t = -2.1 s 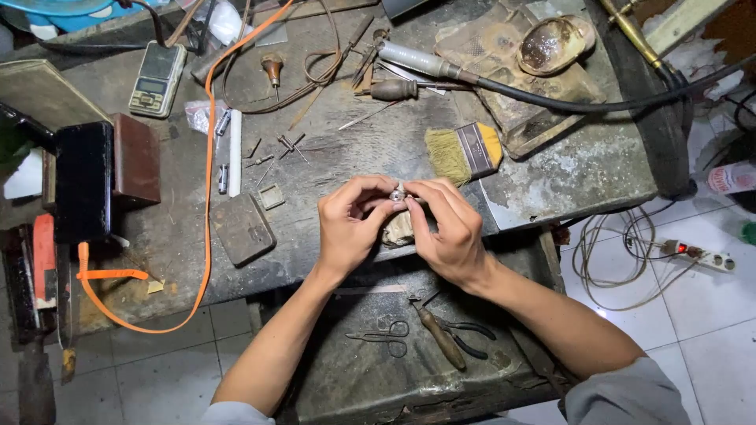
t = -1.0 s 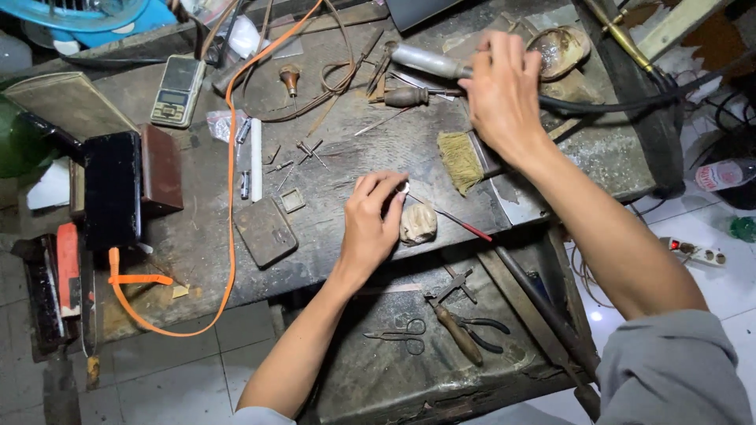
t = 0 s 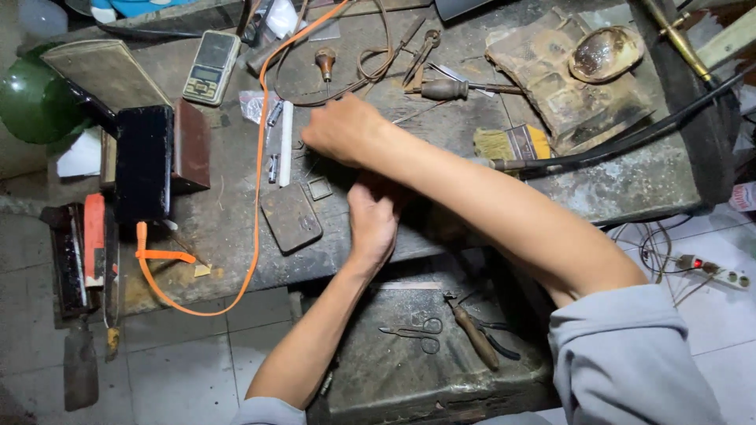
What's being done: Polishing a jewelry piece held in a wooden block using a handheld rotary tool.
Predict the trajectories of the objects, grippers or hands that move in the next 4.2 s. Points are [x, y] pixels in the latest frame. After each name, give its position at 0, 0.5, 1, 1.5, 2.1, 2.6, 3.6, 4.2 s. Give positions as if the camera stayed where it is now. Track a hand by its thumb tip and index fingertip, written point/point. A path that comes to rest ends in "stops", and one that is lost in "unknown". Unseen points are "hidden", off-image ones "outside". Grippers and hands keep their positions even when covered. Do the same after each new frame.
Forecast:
silver rotary handpiece with black shaft: [448, 170] [446, 170] [477, 184] [484, 181] hidden hidden [488, 207] [497, 215]
T-shaped metal chuck key: [350, 131] [356, 119] [455, 184] [437, 192] [418, 174] hidden hidden hidden
left hand: [398, 186]/[396, 155] [396, 172]/[397, 174] [429, 192]/[425, 178] [429, 193]/[432, 182] [407, 179]/[407, 177] [397, 178]/[398, 177] [357, 178]/[362, 164] [311, 146]/[314, 130]
right hand: [330, 135]/[329, 143] [371, 124]/[371, 117] [462, 188]/[455, 181] [439, 201]/[437, 195] [451, 175]/[441, 181] [413, 191]/[399, 167] [477, 198]/[450, 196] [492, 206]/[472, 198]

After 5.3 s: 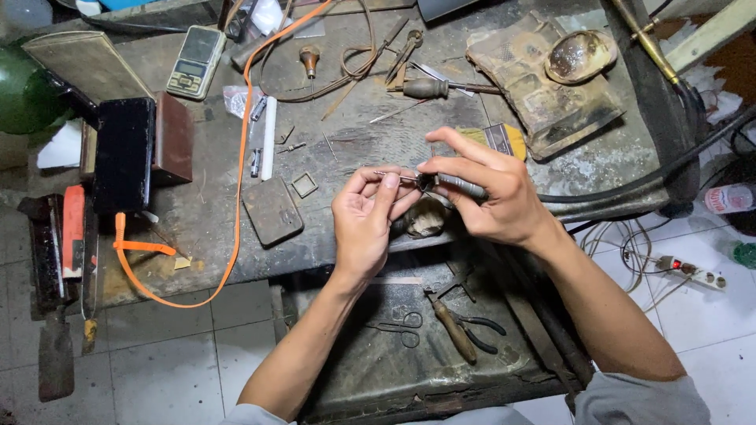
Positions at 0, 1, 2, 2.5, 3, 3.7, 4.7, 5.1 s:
silver rotary handpiece with black shaft: [467, 187] [460, 174] [459, 175] hidden hidden [462, 178] [440, 177] [432, 177]
T-shaped metal chuck key: hidden [414, 179] [417, 174] hidden hidden [414, 180] [402, 150] [397, 138]
left hand: [393, 175]/[399, 170] [386, 179]/[388, 185] [397, 184]/[389, 169] [411, 190]/[393, 173] [402, 186]/[395, 191] [409, 184]/[402, 189] [395, 176]/[391, 180] [398, 176]/[392, 181]
right hand: [435, 183]/[423, 169] [428, 166]/[421, 174] [418, 177]/[404, 172] [421, 172]/[400, 165] [428, 189]/[426, 184] [419, 189]/[426, 200] [401, 176]/[399, 176] [433, 173]/[443, 207]

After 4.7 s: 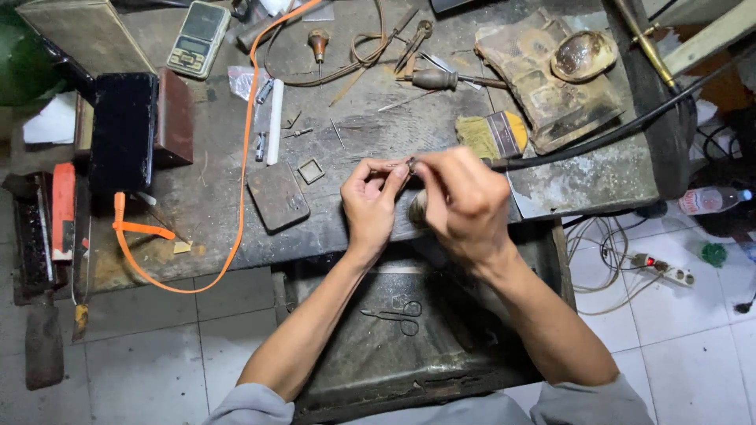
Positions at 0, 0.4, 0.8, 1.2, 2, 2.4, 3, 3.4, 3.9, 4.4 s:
silver rotary handpiece with black shaft: [453, 167] [444, 167] [498, 212] [525, 215] [503, 144] [490, 145] [533, 166] [580, 194] [594, 186] [520, 181]
white wax candle stick: [275, 122] [275, 122] [275, 122] [277, 118] [415, 127] [416, 131] [372, 118] [351, 119] stops
red-handled needle file: hidden hidden [444, 186] [444, 186] [444, 186] [444, 186] [444, 186] [463, 202] [405, 104] [388, 103]
thin metal bur bit: hidden hidden hidden hidden [440, 143] [433, 148] [469, 164] [512, 190] [525, 180] [459, 177]
left hand: [405, 166]/[400, 170] [409, 166]/[402, 170] [445, 223]/[438, 217] [286, 142]/[268, 138] [419, 142]/[422, 135] [417, 148]/[422, 139] [384, 142]/[383, 121] [441, 164]/[440, 175] [374, 114]/[379, 104] [436, 188]/[430, 172]
right hand: [417, 165]/[415, 165] [448, 163]/[455, 197] [475, 211]/[482, 207] [495, 212]/[529, 203] [486, 142]/[502, 132] [469, 145]/[490, 132] [518, 163]/[534, 154] [577, 189]/[587, 179] [588, 181]/[597, 171] [509, 177]/[534, 162]

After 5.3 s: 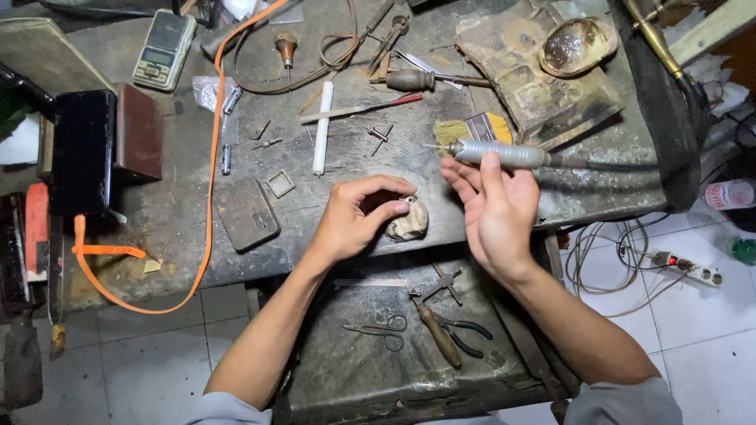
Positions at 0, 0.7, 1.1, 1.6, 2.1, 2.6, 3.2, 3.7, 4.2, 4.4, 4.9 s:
silver rotary handpiece with black shaft: [500, 155] [456, 122] [433, 105] stops
pointed hand tool with gray wooden handle: [408, 80] [391, 80] [443, 150] [454, 213] [454, 211] [443, 208] [450, 198] [454, 195] [456, 201] [456, 204] [458, 211]
thin metal bur bit: [433, 146] [397, 113] [378, 95] [378, 95] [378, 95] [378, 95] [378, 95] [378, 95] [378, 95] [378, 95] hidden
left hand: [409, 205]/[413, 192] [397, 201]/[408, 191] [408, 203]/[409, 200] [410, 202]/[411, 197] [410, 204]/[405, 196] [413, 206]/[405, 201] [415, 206]/[407, 202] [417, 208]/[409, 201] [416, 208]/[408, 201] [418, 208]/[411, 201] [407, 185]/[415, 181]
right hand: [491, 155]/[490, 146] [405, 73]/[401, 80] [422, 147]/[407, 124] [434, 209]/[419, 200] [431, 206]/[424, 205] [432, 209]/[440, 214] [430, 201]/[443, 209] [430, 197]/[437, 199] [438, 211]/[448, 209] [437, 208]/[448, 212] [444, 209]/[434, 202]

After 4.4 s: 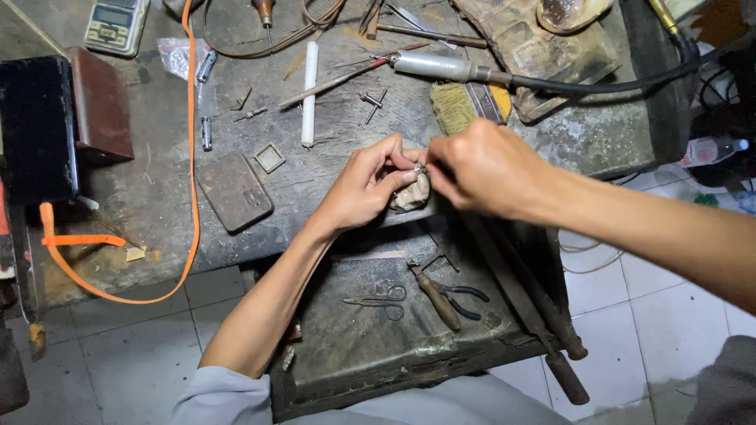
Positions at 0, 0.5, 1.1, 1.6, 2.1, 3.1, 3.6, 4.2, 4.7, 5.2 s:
pointed hand tool with gray wooden handle: [459, 170] [463, 177] [455, 178] [454, 178] [453, 178] hidden hidden hidden hidden [393, 10]
left hand: [420, 177]/[412, 170] [409, 153]/[417, 148] [413, 170]/[414, 166] [410, 169]/[412, 163] [411, 169]/[414, 165] [413, 173]/[408, 171] [415, 174]/[410, 170] [415, 172]/[410, 170] [413, 172]/[409, 170] [411, 171]/[401, 154]
right hand: [438, 176]/[449, 180] [450, 175]/[438, 170] [434, 173]/[421, 171] [432, 173]/[421, 173] [432, 172]/[420, 172] [447, 176]/[447, 178] [446, 173]/[441, 170] [426, 167]/[444, 178] [445, 185]/[453, 184] [390, 51]/[355, 19]

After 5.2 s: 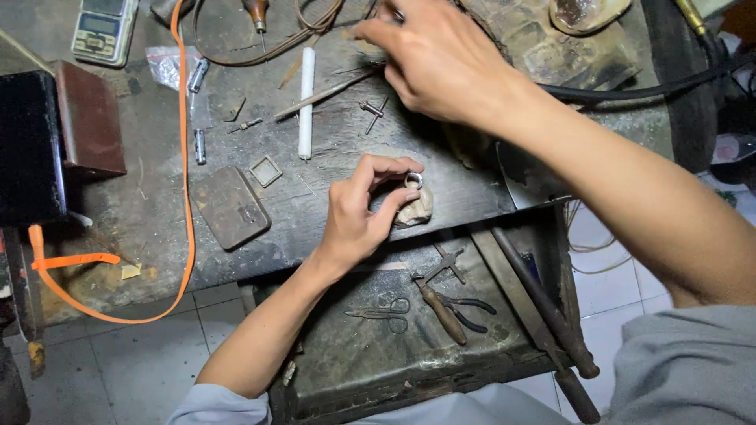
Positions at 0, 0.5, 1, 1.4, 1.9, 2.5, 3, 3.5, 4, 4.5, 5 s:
silver rotary handpiece with black shaft: [437, 74] [437, 74] [438, 64] [533, 147] [505, 198] [506, 188] [498, 194] stops
pointed hand tool with gray wooden handle: [397, 17] [393, 42] stops
left hand: [415, 189]/[404, 171] [406, 189]/[393, 165] [404, 189]/[397, 169] [409, 189]/[408, 166] [408, 192]/[410, 185] [410, 188]/[413, 183] [408, 189]/[408, 185] stops
right hand: [394, 60]/[356, 26] [465, 57]/[463, 30] [471, 87]/[475, 80] [553, 146]/[613, 120] [538, 181]/[544, 165] [491, 181]/[540, 168] [477, 189]/[533, 180] [478, 185]/[532, 177] [478, 185]/[531, 177] [476, 187]/[535, 180] [470, 184]/[533, 175]

